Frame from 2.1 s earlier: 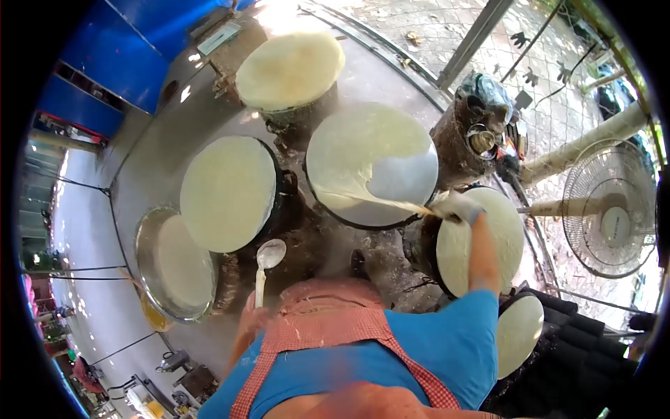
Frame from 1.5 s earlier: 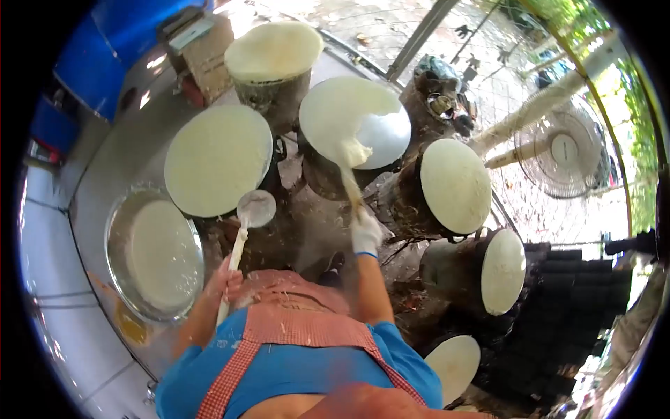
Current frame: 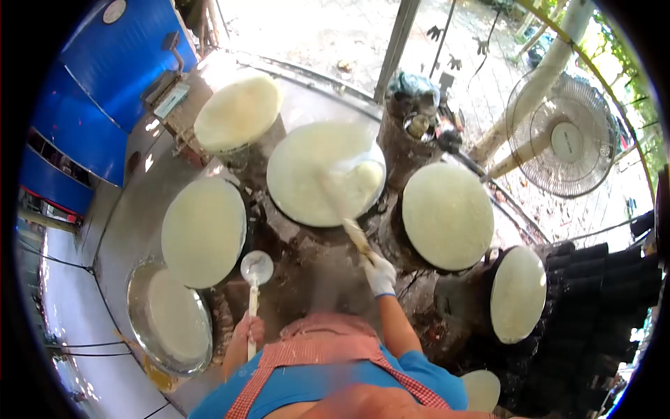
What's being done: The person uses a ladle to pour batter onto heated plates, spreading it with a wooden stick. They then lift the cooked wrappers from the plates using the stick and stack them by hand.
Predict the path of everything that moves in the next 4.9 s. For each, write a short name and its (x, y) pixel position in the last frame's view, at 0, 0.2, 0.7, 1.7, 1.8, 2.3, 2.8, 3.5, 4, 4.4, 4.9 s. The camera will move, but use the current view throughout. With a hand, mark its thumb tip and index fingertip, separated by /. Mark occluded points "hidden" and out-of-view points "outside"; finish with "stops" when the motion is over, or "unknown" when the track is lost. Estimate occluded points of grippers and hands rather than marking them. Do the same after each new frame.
metal ladle with wooden handle: (254, 292) (258, 295) (235, 290) (285, 197) (302, 198) (286, 261) (359, 353) (458, 404) (457, 399) (460, 395) (397, 400)
flat wooden spreading stick: (350, 225) (373, 162) (375, 194) (383, 197) (357, 218) (334, 247) (435, 402) outside (428, 418) outside outside
left hand: (253, 313)/(250, 321) (251, 314)/(253, 326) (233, 312)/(231, 324) (292, 207)/(289, 205) (310, 203)/(305, 202) (282, 265)/(291, 267) (348, 348)/(358, 360) (452, 409)/(452, 405) (457, 400)/(454, 401) (451, 390)/(453, 397) (394, 394)/(393, 403)
right hand: (364, 257)/(367, 251) (381, 176)/(383, 178) (374, 220)/(371, 218) (391, 234)/(396, 227) (366, 247)/(371, 239) (347, 306)/(359, 298) outside outside outside outside outside

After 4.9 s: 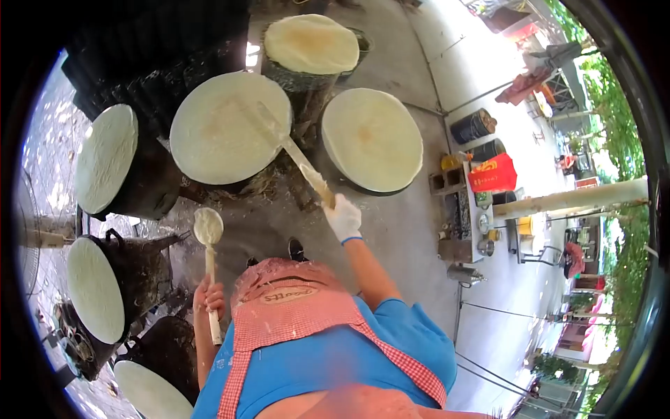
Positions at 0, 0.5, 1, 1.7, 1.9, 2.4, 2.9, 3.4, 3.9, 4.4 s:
metal ladle with wooden handle: (210, 264) (246, 246) (223, 240) (237, 212) (236, 223) (275, 322) (396, 396) (379, 371) outside outside
flat wooden spreading stick: (298, 159) (333, 104) (378, 13) (379, 36) (372, 42) (200, 100) (336, 405) (371, 390) (384, 417) (378, 417)
thin round wrapper: (372, 139) (372, 139) (419, 59) (315, 35) (312, 44) stops
left hand: (205, 276)/(216, 265) (238, 258)/(249, 250) (219, 253)/(228, 243) (237, 227)/(245, 213) (235, 241)/(244, 224) (274, 320)/(284, 318) (406, 387)/(394, 391) (372, 373)/(377, 370) outside outside
right hand: (324, 205)/(336, 202) (377, 141)/(379, 138) (436, 33)/(436, 33) (356, 50)/(356, 51) (350, 63)/(349, 68) (253, 121)/(252, 119) (324, 391)/(312, 390) (364, 390)/(353, 388) (389, 404)/(378, 405) (382, 397)/(378, 393)

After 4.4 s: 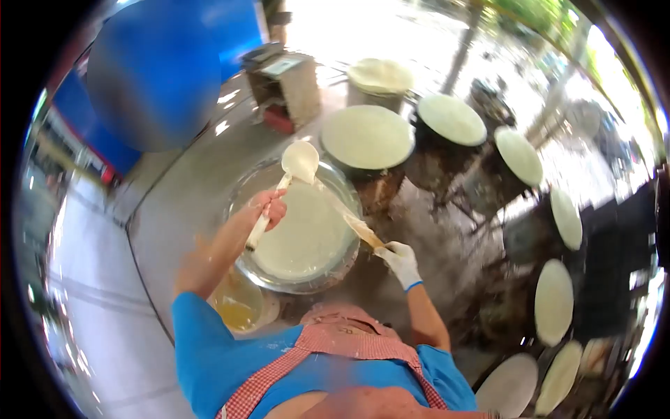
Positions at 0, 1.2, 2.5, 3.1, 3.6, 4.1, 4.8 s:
metal ladle with wooden handle: (283, 186) (521, 394) (516, 343) (498, 330) (486, 326) (480, 318) (470, 305)
flat wooden spreading stick: (353, 221) outside (509, 415) (514, 404) (508, 405) (523, 406) (499, 400)
left hand: (276, 185)/(276, 197) (513, 393)/(524, 391) (504, 336)/(518, 338) (483, 333)/(494, 325) (473, 333)/(483, 322) (466, 328)/(476, 313) (458, 312)/(467, 299)
right hand: (378, 251)/(380, 253) outside outside outside outside outside outside

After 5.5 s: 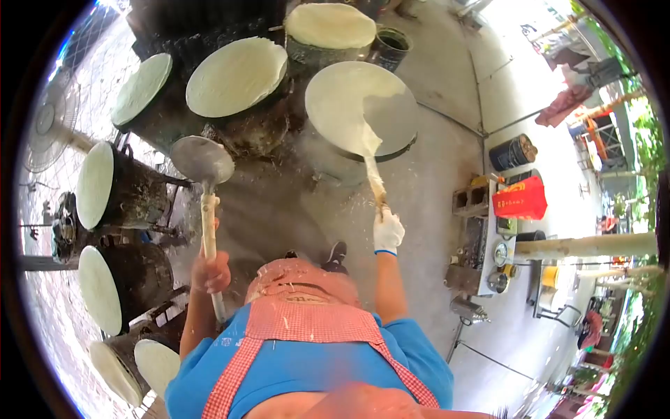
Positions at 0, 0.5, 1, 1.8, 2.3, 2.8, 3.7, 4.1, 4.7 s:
metal ladle with wooden handle: (208, 215) (240, 235) (276, 218) (287, 211) (264, 207) (279, 155) (290, 166) (246, 196) (195, 220)
flat wooden spreading stick: (373, 173) (389, 145) (367, 165) (414, 106) (383, 132) (418, 134) (332, 143) (323, 109) (258, 124)
left hand: (209, 260)/(215, 221) (237, 268)/(249, 245) (270, 237)/(262, 246) (287, 230)/(280, 241) (258, 218)/(254, 226) (273, 164)/(269, 172) (288, 171)/(297, 167) (245, 211)/(242, 221) (196, 228)/(194, 234)
right hand: (376, 207)/(381, 203) (390, 176)/(391, 178) (380, 192)/(383, 191) (415, 133)/(411, 136) (392, 167)/(392, 164) (417, 159)/(420, 158) (361, 196)/(370, 182) (349, 142)/(352, 141) (292, 145)/(302, 138)

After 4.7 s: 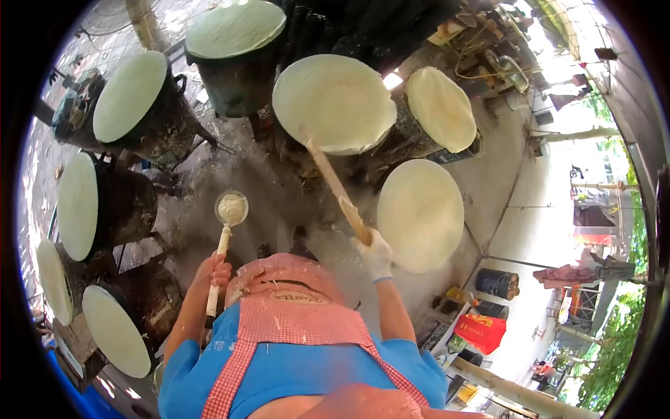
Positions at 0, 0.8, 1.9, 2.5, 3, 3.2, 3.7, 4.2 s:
metal ladle with wooden handle: (223, 243) (189, 211) (236, 152) (224, 150) (189, 139) (167, 147) (152, 159) (164, 143)
flat wooden spreading stick: (336, 189) (391, 39) (444, 21) (407, 81) (317, 108) (326, 118) outside (174, 51)
thin round wrapper: (333, 104) (335, 100) (438, 104) stops
left hand: (221, 251)/(217, 258) (187, 224)/(191, 221) (227, 162)/(221, 169) (219, 159)/(212, 169) (182, 149)/(172, 154) (160, 157)/(150, 164) (148, 168)/(141, 179) (162, 150)/(153, 161)
right hand: (356, 238)/(366, 232) (378, 92)/(382, 95) (490, 61)/(492, 63) (429, 118)/(435, 120) (310, 169)/(312, 166) (294, 148)/(296, 151) (254, 36)/(254, 38) (204, 57)/(214, 44)

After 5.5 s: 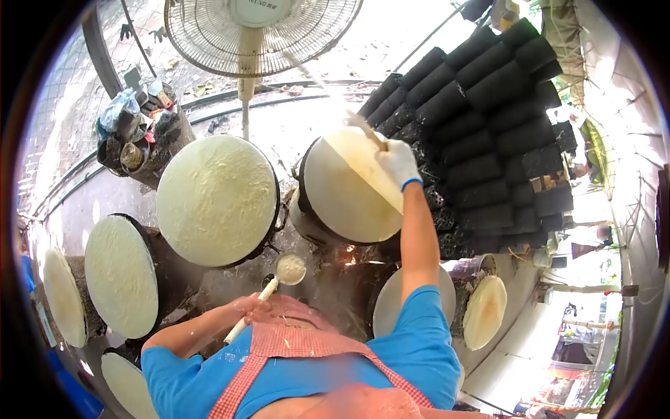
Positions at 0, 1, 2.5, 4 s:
metal ladle with wooden handle: (268, 291) (332, 323) (325, 376) outside
flat wooden spreading stick: (337, 101) hidden (506, 301) outside
thin round wrapper: (361, 173) (531, 268) (493, 325) hidden
left hand: (268, 307)/(274, 299) (325, 329)/(317, 337) (318, 382)/(317, 390) outside
right hand: (379, 152)/(382, 150) (550, 310)/(547, 312) (481, 333)/(479, 331) outside

